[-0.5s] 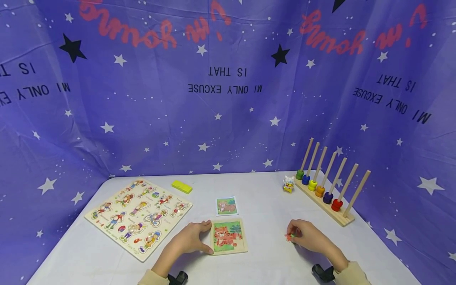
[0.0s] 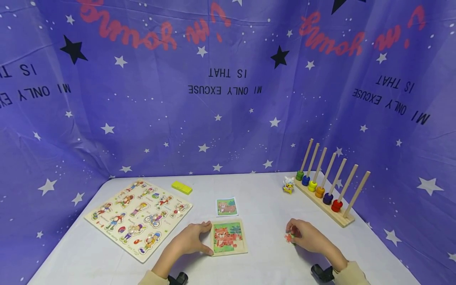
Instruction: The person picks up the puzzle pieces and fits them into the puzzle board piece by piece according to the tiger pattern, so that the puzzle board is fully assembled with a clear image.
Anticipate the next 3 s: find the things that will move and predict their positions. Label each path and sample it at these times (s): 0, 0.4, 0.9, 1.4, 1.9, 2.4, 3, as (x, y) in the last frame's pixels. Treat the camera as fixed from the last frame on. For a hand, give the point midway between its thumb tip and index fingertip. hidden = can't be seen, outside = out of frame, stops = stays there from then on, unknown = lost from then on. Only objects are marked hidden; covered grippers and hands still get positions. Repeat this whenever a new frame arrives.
red and green puzzle piece: (290, 238) (290, 238) (289, 238) (275, 234) (260, 234) (245, 237) (240, 241)
right hand: (288, 239) (288, 239) (285, 236) (272, 232) (257, 232) (243, 236) (237, 241)

